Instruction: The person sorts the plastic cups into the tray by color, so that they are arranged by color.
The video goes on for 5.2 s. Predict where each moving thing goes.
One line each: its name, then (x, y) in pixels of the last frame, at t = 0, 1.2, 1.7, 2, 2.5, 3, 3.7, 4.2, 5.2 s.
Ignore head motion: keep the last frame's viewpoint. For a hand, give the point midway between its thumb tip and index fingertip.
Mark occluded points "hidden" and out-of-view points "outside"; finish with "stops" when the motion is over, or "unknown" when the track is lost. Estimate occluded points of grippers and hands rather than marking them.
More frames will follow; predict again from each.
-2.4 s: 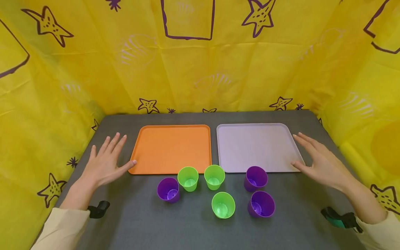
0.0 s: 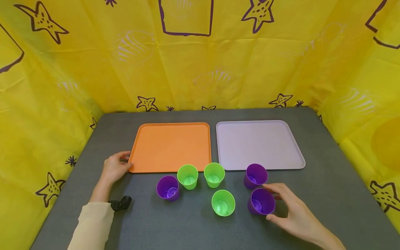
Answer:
purple plastic cup: (261, 202) (262, 204) (261, 193) (256, 182) (237, 158) (215, 141) (177, 132) (159, 134) (143, 145)
right hand: (265, 203) (261, 205) (258, 195) (252, 186) (235, 161) (211, 142) (172, 130) (153, 132) (135, 143)

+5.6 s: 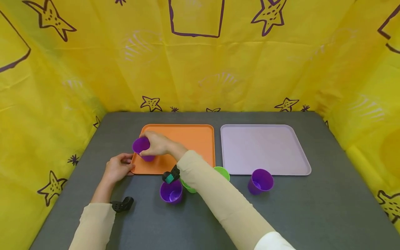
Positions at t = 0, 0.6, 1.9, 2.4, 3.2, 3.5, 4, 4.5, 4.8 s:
right hand: (136, 146) (134, 143) (154, 125) (184, 127) (240, 164) (250, 171) (262, 177) (261, 181) (260, 182)

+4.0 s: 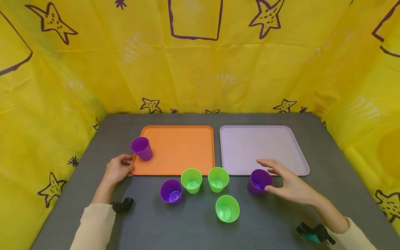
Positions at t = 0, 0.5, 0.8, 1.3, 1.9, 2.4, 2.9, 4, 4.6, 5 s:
purple plastic cup: (259, 181) (259, 181) (261, 181) (263, 178) (256, 162) (239, 150) (218, 140) (179, 139) (173, 144) (173, 147)
right hand: (260, 177) (259, 181) (259, 182) (260, 178) (252, 162) (235, 149) (214, 139) (175, 137) (168, 141) (168, 144)

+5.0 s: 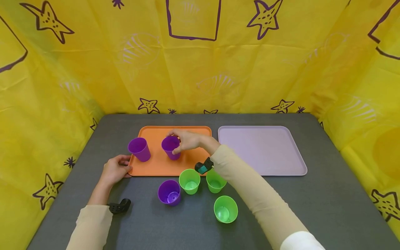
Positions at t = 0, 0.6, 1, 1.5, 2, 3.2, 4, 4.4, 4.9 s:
purple plastic cup: (169, 192) (169, 192) (169, 192) (169, 192) (169, 192) (169, 192) (163, 187) (161, 177) (175, 154)
right hand: (167, 145) (165, 146) (165, 139) (164, 140) (158, 165) (163, 197) (158, 188) (155, 177) (170, 154)

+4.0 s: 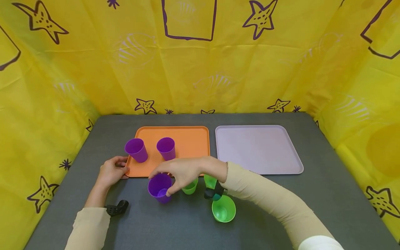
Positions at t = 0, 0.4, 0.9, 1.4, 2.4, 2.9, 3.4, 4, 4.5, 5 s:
purple plastic cup: (161, 187) (158, 177) (172, 154) (188, 142) (196, 147) stops
right hand: (156, 189) (153, 177) (167, 154) (184, 139) (192, 144) (192, 145) (194, 139) (216, 133) (241, 132) (277, 137)

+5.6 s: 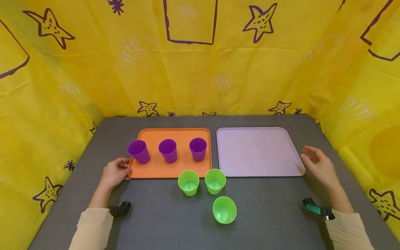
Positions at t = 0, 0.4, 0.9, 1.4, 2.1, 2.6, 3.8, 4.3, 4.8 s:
green plastic cup: (189, 183) (189, 183) (189, 183) (189, 183) (189, 183) (189, 183) (186, 180) (188, 165) (204, 146)
left hand: (127, 166) (128, 166) (127, 166) (127, 163) (154, 166) (180, 176) (187, 181) (189, 166) (205, 147)
right hand: (304, 152) (303, 159) (300, 162) stops

